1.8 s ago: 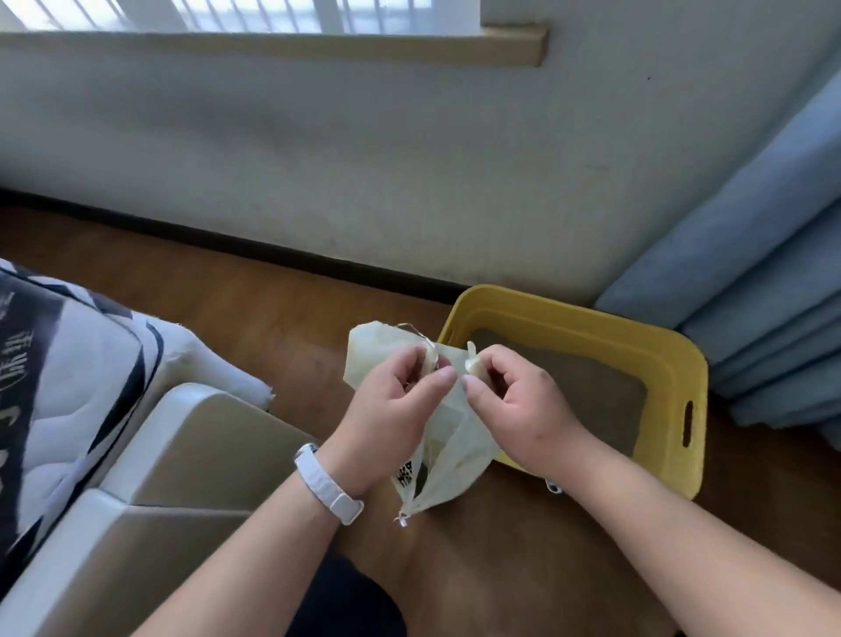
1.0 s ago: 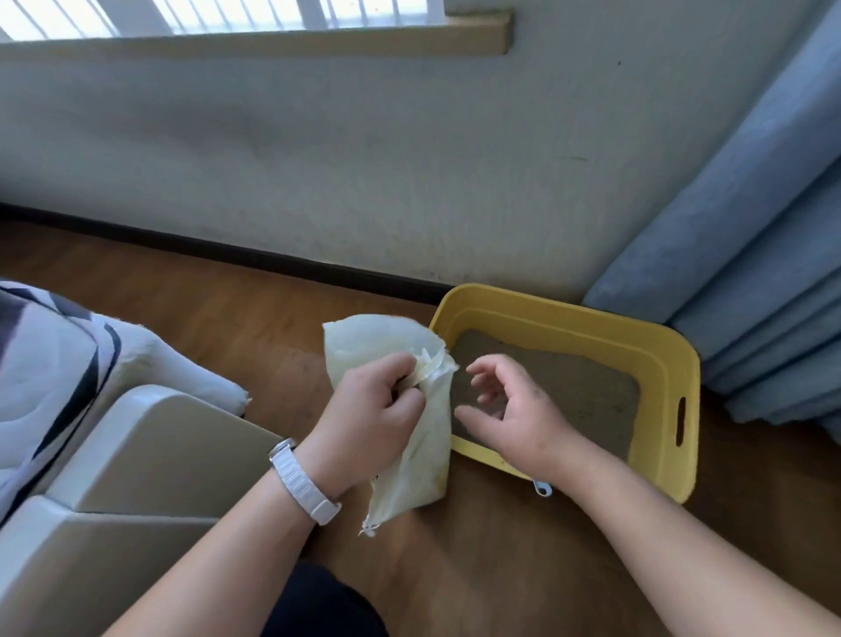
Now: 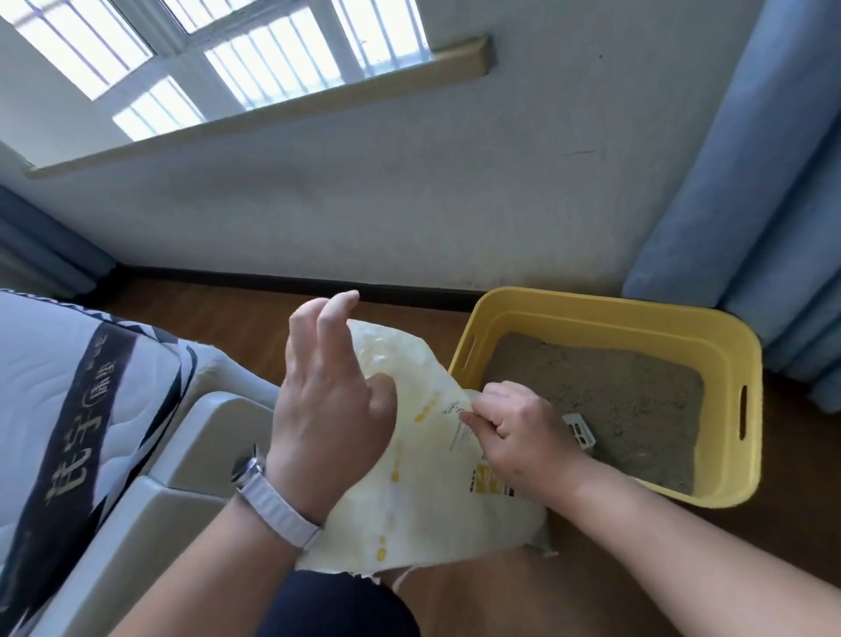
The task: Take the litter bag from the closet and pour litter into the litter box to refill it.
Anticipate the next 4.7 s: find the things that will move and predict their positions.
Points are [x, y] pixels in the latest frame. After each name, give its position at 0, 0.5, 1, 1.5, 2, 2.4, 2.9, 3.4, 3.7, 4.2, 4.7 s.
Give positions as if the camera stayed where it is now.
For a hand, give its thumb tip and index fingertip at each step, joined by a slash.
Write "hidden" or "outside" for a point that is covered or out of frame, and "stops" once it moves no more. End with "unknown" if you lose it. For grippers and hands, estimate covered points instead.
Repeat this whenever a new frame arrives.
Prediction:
cream and yellow cat litter bag: [420, 479] [438, 515] [425, 519] [390, 495] [404, 489] [445, 483] [444, 474] [460, 391] [468, 390] [507, 346] [563, 280]
left hand: [366, 379]/[355, 301] [479, 472]/[440, 357] [425, 446]/[428, 431] [379, 426]/[375, 425] [409, 401]/[416, 363] [472, 482]/[465, 390] [464, 427]/[453, 409] [419, 367]/[409, 364] [431, 366]/[413, 355] [435, 330]/[416, 297] [490, 277]/[495, 296]
right hand: [464, 409]/[489, 432] [471, 415]/[490, 436] [447, 436]/[463, 461] [415, 466]/[424, 410] [424, 426]/[457, 456] [445, 423]/[459, 443] [439, 419]/[455, 429] [546, 359]/[526, 394] [538, 380]/[535, 380] [616, 336]/[614, 323] [696, 251]/[696, 242]

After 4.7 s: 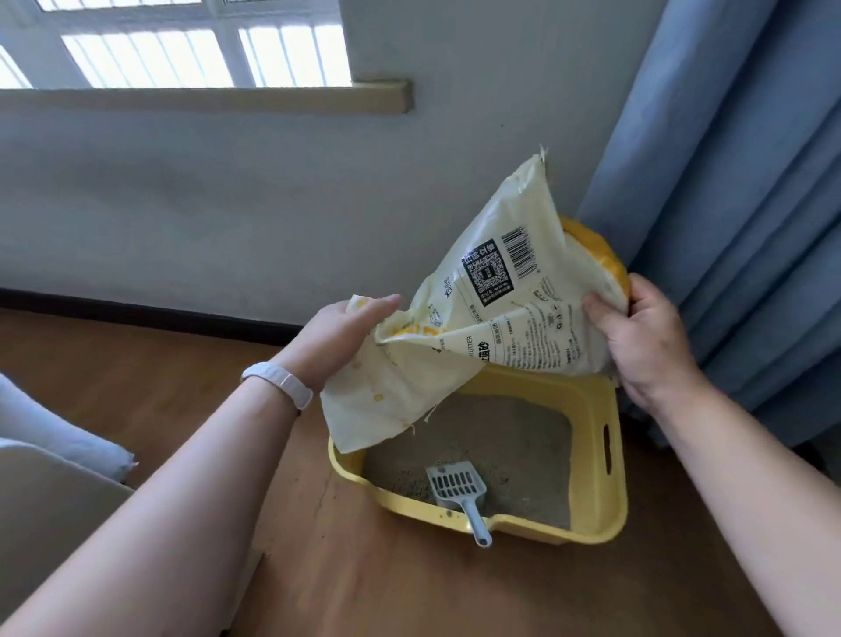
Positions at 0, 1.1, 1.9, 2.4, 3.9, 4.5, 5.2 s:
cream and yellow cat litter bag: [473, 309] [558, 318] [566, 310] [587, 321] [711, 352] [739, 359] [613, 357]
left hand: [401, 300]/[404, 323] [452, 322]/[466, 318] [452, 328]/[459, 323] [473, 332]/[481, 327] [586, 380]/[597, 378] [602, 364]/[606, 364] [537, 297]/[541, 302]
right hand: [583, 290]/[585, 281] [666, 303]/[669, 296] [668, 297]/[671, 291] [693, 299]/[698, 294] outside outside [719, 373]/[725, 364]

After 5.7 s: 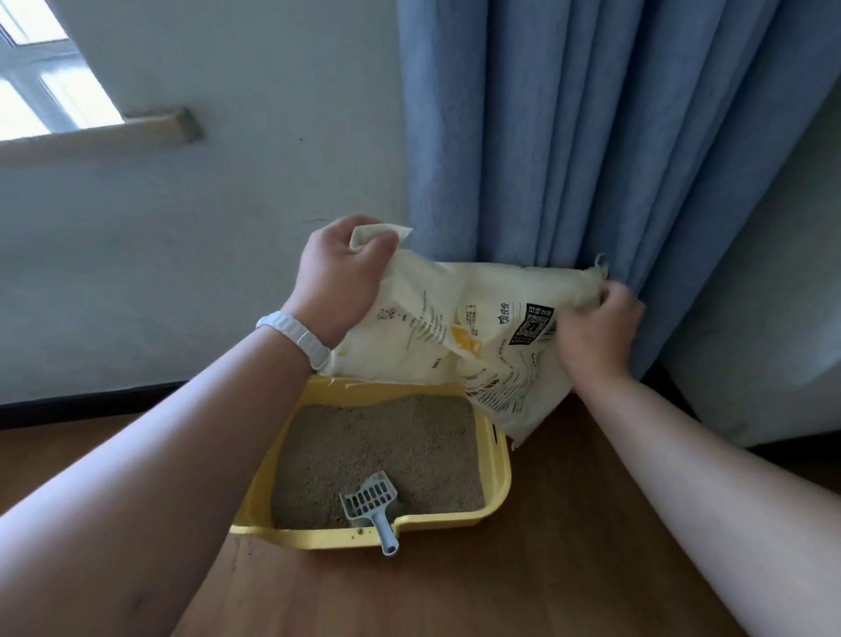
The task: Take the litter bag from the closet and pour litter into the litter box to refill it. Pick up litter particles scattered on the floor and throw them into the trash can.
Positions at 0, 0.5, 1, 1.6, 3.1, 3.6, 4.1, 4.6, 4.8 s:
cream and yellow cat litter bag: [460, 335] [480, 341] [514, 363] [534, 341] outside [806, 403] [825, 482] stops
left hand: [390, 230]/[398, 235] [472, 192]/[474, 210] [482, 205]/[465, 211] [467, 279]/[449, 286] outside outside outside [629, 452]/[614, 396] [500, 487]/[482, 427]
right hand: [571, 307]/[597, 285] [469, 258]/[475, 224] [512, 260]/[530, 275] [571, 256]/[579, 277] outside outside outside [726, 423]/[706, 376] [582, 439]/[563, 391]

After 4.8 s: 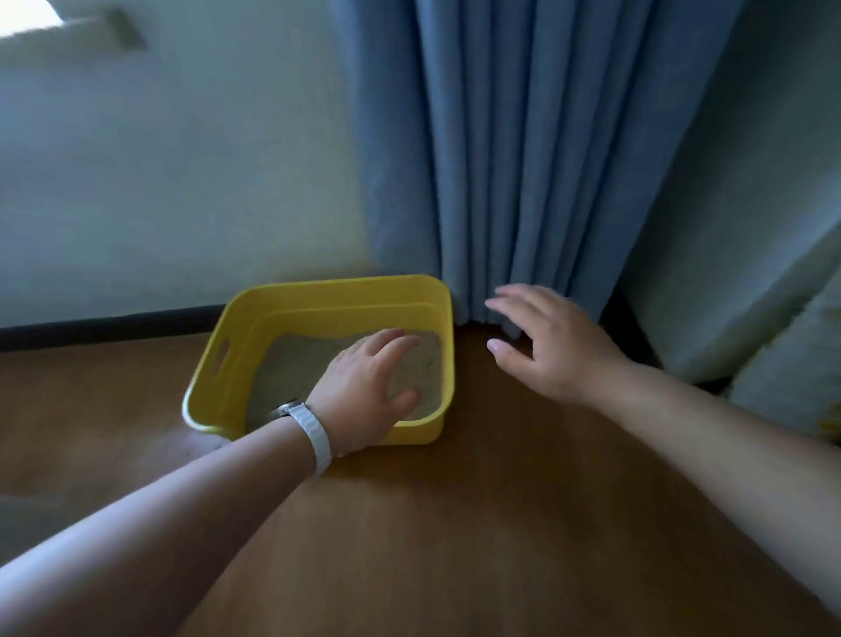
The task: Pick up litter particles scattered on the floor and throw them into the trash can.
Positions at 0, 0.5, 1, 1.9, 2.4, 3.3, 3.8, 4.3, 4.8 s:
left hand: [422, 387]/[414, 337] [245, 462]/[256, 422] [254, 532]/[274, 494] [300, 610]/[321, 551] outside/[340, 581] [311, 623]/[351, 559] [308, 568]/[329, 526] [271, 482]/[312, 492] [272, 484]/[313, 499]
right hand: [492, 341]/[489, 302] [338, 406]/[331, 366] [328, 479]/[337, 441] [347, 612]/[387, 561] [330, 607]/[362, 552] outside/[354, 616] [334, 636]/[354, 600] [347, 591]/[359, 573] [351, 580]/[353, 586]

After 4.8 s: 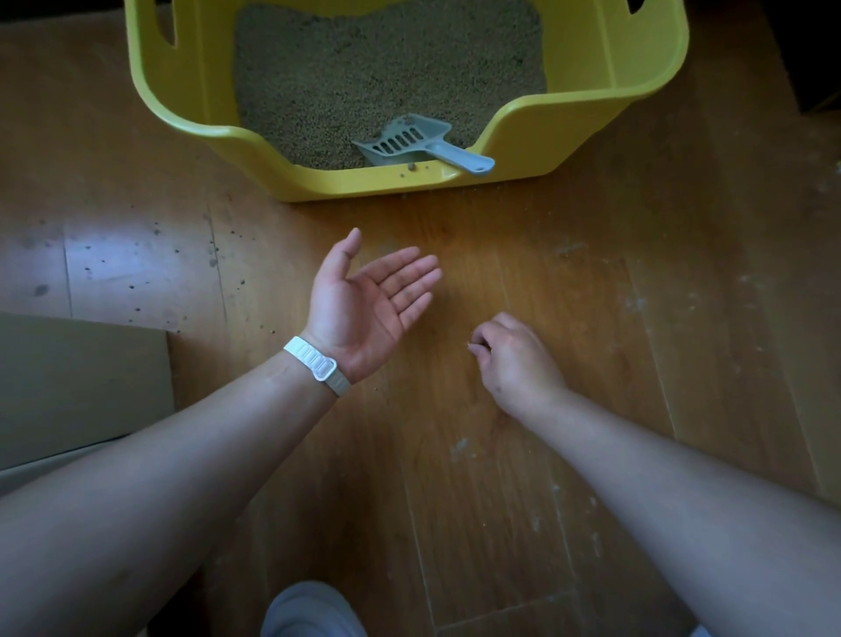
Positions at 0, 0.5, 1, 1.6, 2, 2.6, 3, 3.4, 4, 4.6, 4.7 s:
small bunch of litter particles: [472, 344] [470, 344] [444, 334] [397, 316] [368, 312] [364, 313] [367, 316] [368, 319] stops
left hand: [362, 235]/[419, 255] [367, 248]/[419, 269] [414, 251]/[469, 275] [401, 239]/[466, 255] [369, 238]/[433, 250] [345, 241]/[419, 262] [340, 242]/[421, 265] [346, 247]/[428, 268] [368, 241]/[449, 269] [346, 247]/[423, 272] [347, 249]/[423, 273]
right hand: [476, 344]/[479, 350] [479, 340]/[477, 345] [428, 316]/[428, 323] [441, 303]/[433, 309] [507, 353]/[511, 352] [480, 347]/[487, 339] [485, 341]/[487, 348] [454, 323]/[454, 332] [391, 310]/[393, 308] [504, 347]/[506, 341] [496, 351]/[500, 344]

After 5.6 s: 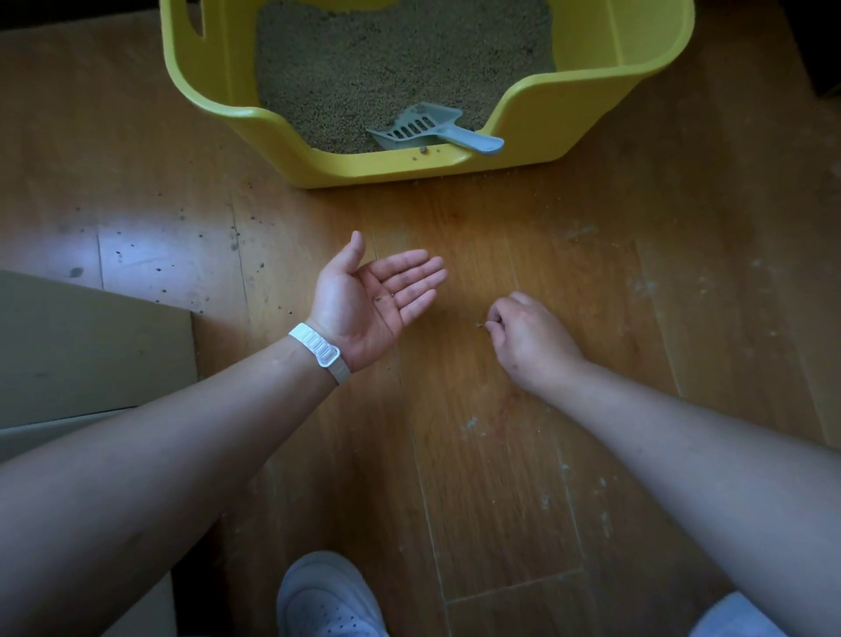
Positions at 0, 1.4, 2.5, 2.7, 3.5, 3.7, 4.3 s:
small bunch of litter particles: [378, 299] [375, 299] [382, 308] [383, 309] [395, 304] [380, 306] [379, 316]
left hand: [363, 236]/[430, 260] [371, 230]/[438, 256] [379, 241]/[439, 269] [379, 242]/[440, 271] [391, 238]/[455, 272] [376, 242]/[437, 271] [377, 254]/[434, 282]
right hand: [490, 319]/[492, 327] [502, 336]/[507, 331] [500, 321]/[486, 304] [500, 322]/[491, 302] [434, 291]/[428, 283] [494, 310]/[488, 305] [493, 330]/[496, 332]

